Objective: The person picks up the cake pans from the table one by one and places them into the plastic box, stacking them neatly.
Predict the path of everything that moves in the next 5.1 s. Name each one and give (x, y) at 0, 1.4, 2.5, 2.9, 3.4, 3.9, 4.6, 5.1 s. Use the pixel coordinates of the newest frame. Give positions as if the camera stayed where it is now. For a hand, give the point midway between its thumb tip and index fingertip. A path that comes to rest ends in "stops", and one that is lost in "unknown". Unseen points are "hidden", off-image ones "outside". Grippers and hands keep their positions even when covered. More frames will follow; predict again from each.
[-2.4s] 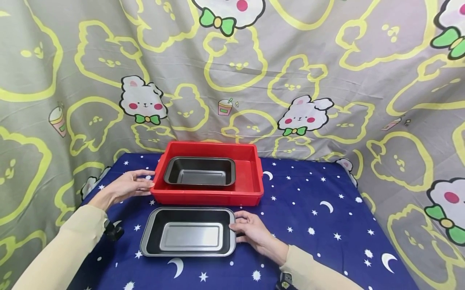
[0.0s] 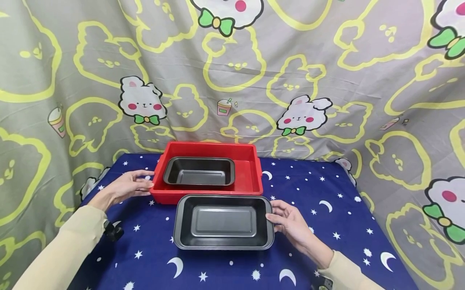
dark metal loaf pan: (224, 222) (221, 178) (209, 163) (204, 164) (201, 167) stops
right hand: (266, 213) (264, 171) (246, 157) (239, 158) (234, 160) (231, 161) (232, 163) (234, 164)

